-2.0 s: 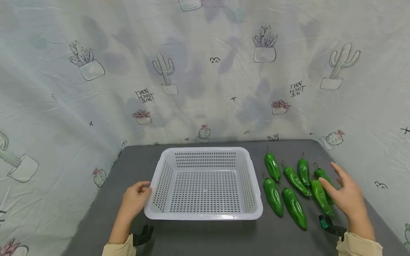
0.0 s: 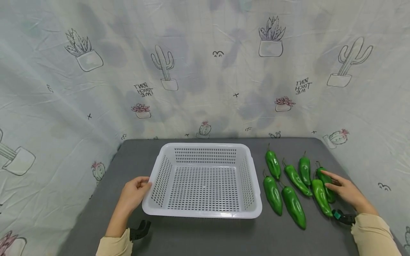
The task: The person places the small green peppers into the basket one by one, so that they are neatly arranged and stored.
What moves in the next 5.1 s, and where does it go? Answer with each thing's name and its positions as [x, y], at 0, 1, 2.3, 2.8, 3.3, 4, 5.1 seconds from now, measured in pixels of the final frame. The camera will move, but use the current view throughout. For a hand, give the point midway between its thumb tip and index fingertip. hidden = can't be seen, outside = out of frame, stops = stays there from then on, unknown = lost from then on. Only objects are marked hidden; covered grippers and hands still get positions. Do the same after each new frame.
dark green pepper: [327, 184] [328, 184] [334, 182] [325, 164] [306, 149] [268, 140] [205, 154]
right hand: [323, 178] [322, 179] [328, 174] [320, 156] [302, 143] [263, 135] [197, 150]

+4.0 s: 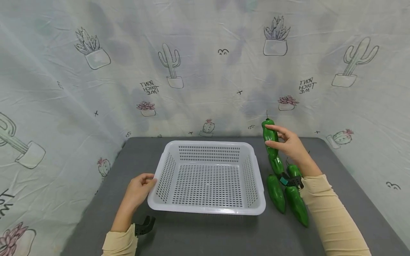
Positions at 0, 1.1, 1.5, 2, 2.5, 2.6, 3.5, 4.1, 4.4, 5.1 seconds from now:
dark green pepper: [271, 139] [209, 152] [199, 157] [187, 167] [185, 174] [185, 175] [181, 181] [178, 186] stops
right hand: [266, 134] [201, 148] [189, 153] [177, 165] [174, 172] [174, 173] [171, 180] [171, 182] [171, 183] [175, 177]

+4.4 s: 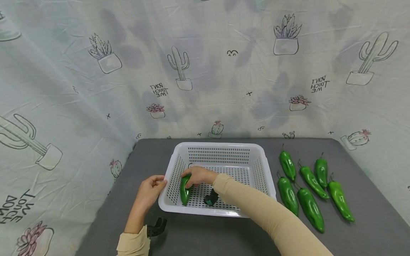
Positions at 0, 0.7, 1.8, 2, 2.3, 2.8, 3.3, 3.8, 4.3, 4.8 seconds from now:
right hand: [180, 184] [184, 179] [227, 148] [242, 144] [266, 147] [294, 158] [319, 162] [332, 184] [331, 191] [332, 191]

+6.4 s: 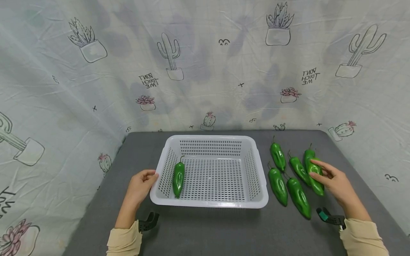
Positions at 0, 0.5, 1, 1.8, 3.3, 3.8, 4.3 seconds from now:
light green pepper: [315, 178] [293, 165] [265, 157] [229, 150] [194, 167] [192, 170] [193, 176]
right hand: [311, 166] [287, 156] [259, 149] [219, 144] [184, 163] [183, 169] [184, 173]

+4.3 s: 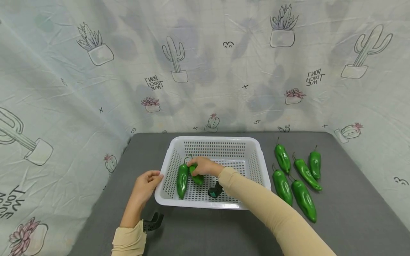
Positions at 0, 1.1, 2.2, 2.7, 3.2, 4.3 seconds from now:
right hand: [187, 172] [188, 167] [218, 141] [251, 132] [282, 136] [315, 154]

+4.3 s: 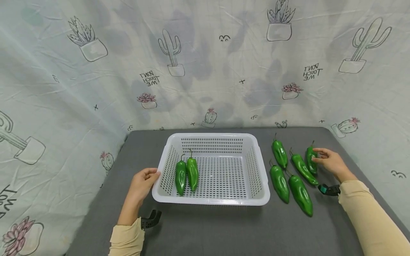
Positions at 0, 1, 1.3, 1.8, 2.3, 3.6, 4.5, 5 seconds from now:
dark green pepper: [311, 160] [311, 161] [312, 161] [317, 162] [312, 152] [247, 146] [213, 157] [206, 164]
right hand: [313, 154] [307, 156] [308, 157] [314, 155] [310, 144] [244, 139] [207, 154] [199, 161]

